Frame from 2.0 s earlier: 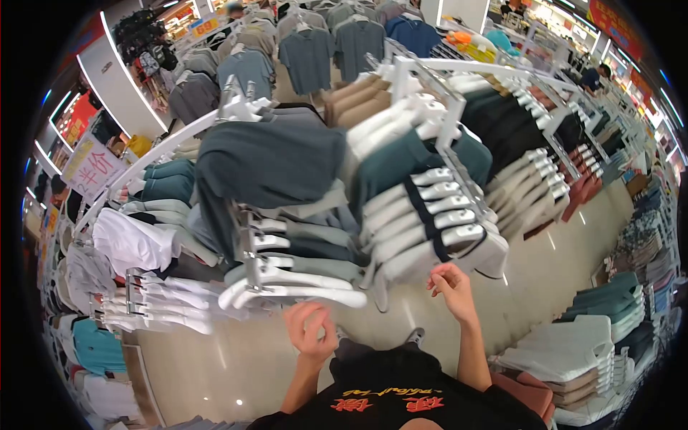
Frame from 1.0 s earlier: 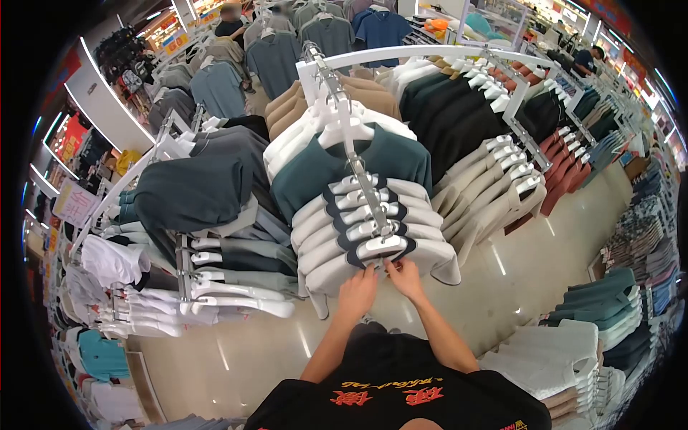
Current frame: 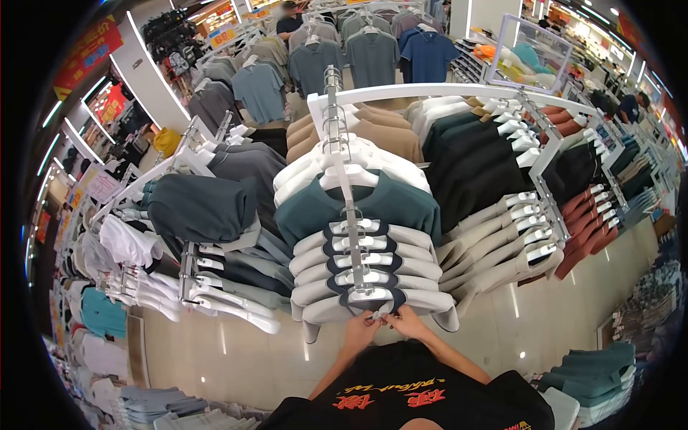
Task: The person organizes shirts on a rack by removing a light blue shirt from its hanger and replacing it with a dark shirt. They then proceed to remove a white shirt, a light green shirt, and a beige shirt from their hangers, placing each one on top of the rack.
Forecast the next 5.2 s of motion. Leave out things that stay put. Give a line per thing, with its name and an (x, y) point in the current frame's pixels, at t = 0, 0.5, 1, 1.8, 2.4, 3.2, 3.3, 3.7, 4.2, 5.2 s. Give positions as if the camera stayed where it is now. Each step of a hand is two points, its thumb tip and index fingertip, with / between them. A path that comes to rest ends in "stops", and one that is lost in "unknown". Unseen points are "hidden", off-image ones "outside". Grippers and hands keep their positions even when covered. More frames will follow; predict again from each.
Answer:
left hand: (381, 319)/(378, 316) (385, 324)/(378, 322) (390, 325)/(383, 325) (370, 334)/(363, 335) (373, 338)/(364, 338) (374, 338)/(368, 336) (372, 336)/(366, 334) (379, 338)/(378, 333) (381, 341)/(380, 345) (377, 337)/(368, 340)
right hand: (383, 316)/(384, 317) (385, 319)/(389, 323) (398, 324)/(400, 325) (371, 331)/(373, 328) (374, 335)/(380, 330) (375, 334)/(380, 327) (377, 334)/(381, 328) (385, 332)/(384, 332) (389, 330)/(388, 327) (392, 329)/(397, 330)

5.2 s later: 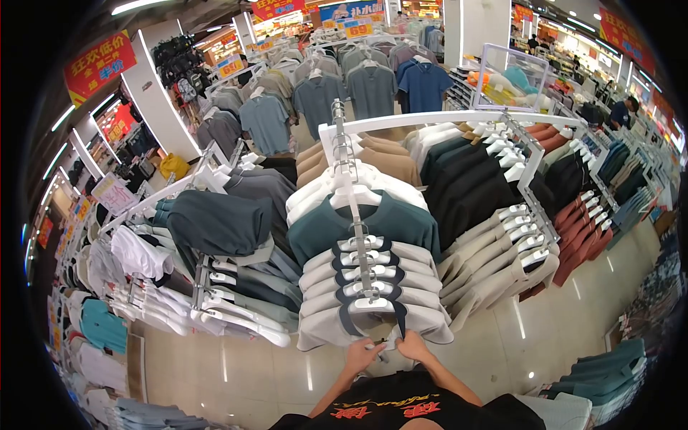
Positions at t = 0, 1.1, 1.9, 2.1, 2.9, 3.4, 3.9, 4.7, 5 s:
left hand: (384, 346)/(375, 350) (344, 330)/(333, 318) (335, 324)/(326, 309) (329, 328)/(327, 315) (332, 322)/(328, 309) (319, 379)/(305, 370) (333, 427)/outside (316, 423)/outside (338, 339)/(332, 324)
right hand: (398, 339)/(402, 340) (422, 317)/(431, 302) (401, 316)/(405, 301) (405, 318)/(411, 302) (411, 318)/(411, 303) stops

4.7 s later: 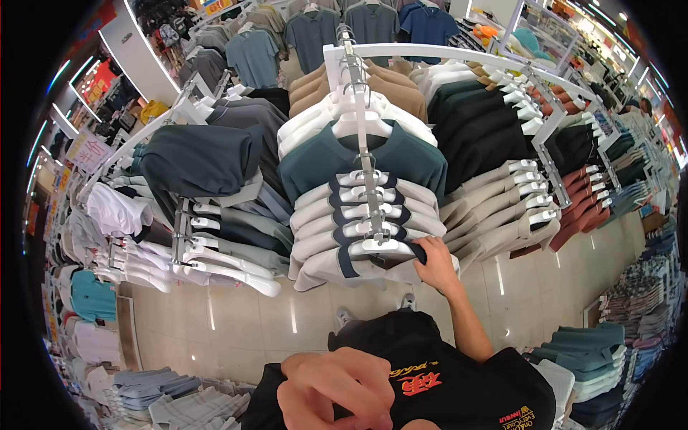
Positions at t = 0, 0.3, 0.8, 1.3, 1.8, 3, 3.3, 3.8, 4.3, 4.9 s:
light gray polo shirt with navy collar: (371, 270) (373, 270) (377, 272) (377, 276) (372, 286) (382, 314) (386, 329) (406, 231) (418, 51) (369, 112)
left hand: outside (350, 297)/(345, 279) (351, 266)/(322, 249) (317, 273)/(322, 262) (331, 292)/(336, 277) (380, 330)/(379, 307) (377, 336)/(379, 301) (363, 347)/(361, 304) (255, 72)/(267, 30) (299, 183)/(291, 153)
right hand: (418, 261)/(416, 244) (419, 262)/(419, 245) (415, 268)/(422, 250) (422, 266)/(428, 249) (413, 271)/(416, 254) (393, 309)/(390, 309) (387, 331)/(367, 321) (528, 111)/(513, 104) (545, 34)/(541, 25) (466, 148)/(470, 141)

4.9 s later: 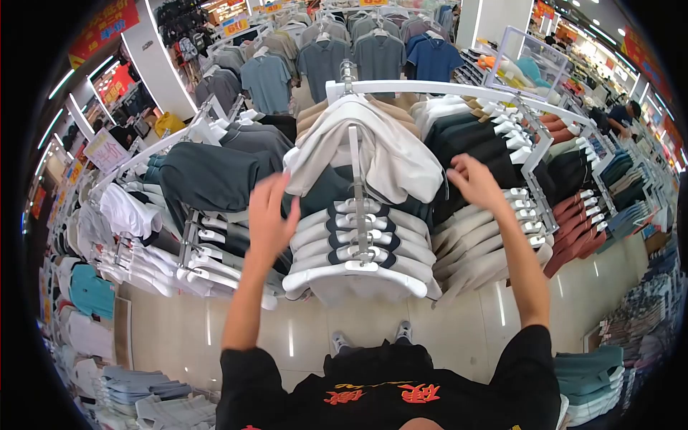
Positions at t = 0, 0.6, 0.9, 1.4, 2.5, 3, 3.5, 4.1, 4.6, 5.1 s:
left hand: (296, 205)/(291, 178) (363, 290)/(355, 276) (364, 286)/(359, 282) (368, 290)/(366, 285) (366, 291)/(362, 284) (365, 293)/(359, 289) stops
right hand: (449, 178)/(453, 171) (364, 283)/(365, 279) (368, 279)/(368, 276) (371, 287)/(370, 285) (367, 287)/(369, 282) (365, 290)/(364, 288) (371, 296)/(371, 296) stops

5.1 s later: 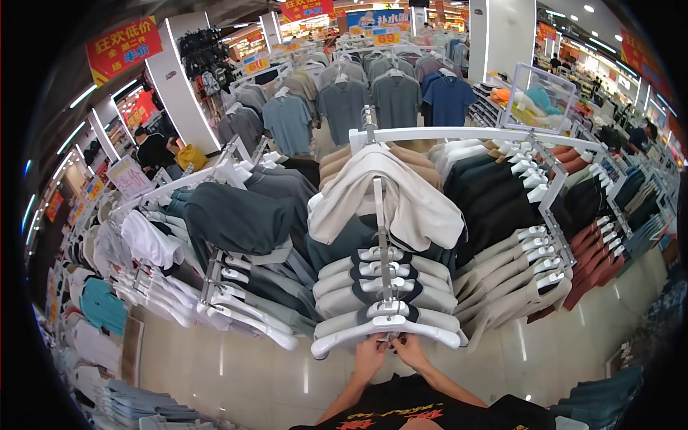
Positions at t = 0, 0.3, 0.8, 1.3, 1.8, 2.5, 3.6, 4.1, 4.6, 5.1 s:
right hand: (390, 337)/(392, 340) (390, 340)/(391, 340) (392, 335)/(397, 340) (392, 333)/(394, 340) (397, 337)/(398, 340) (397, 341)/(393, 337) (392, 337)/(390, 334) (392, 336)/(391, 331) (394, 335)/(396, 328) (403, 336)/(404, 328)

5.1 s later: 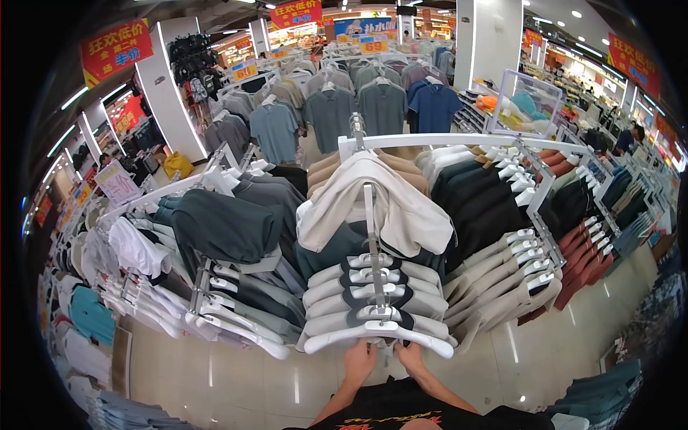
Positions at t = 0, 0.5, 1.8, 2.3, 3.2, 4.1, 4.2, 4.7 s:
left hand: (376, 344)/(371, 339) (387, 356)/(380, 353) (379, 348)/(379, 351) (386, 359)/(384, 362) (396, 362)/(388, 363) (358, 356)/(353, 353) (344, 351)/(339, 346) (360, 318)/(356, 307)
right hand: (395, 342)/(396, 334) (385, 346)/(389, 345) (393, 351)/(395, 346) (386, 355)/(389, 354) (394, 359)/(406, 357) (421, 362)/(416, 355) (431, 356)/(424, 350) (419, 321)/(420, 309)

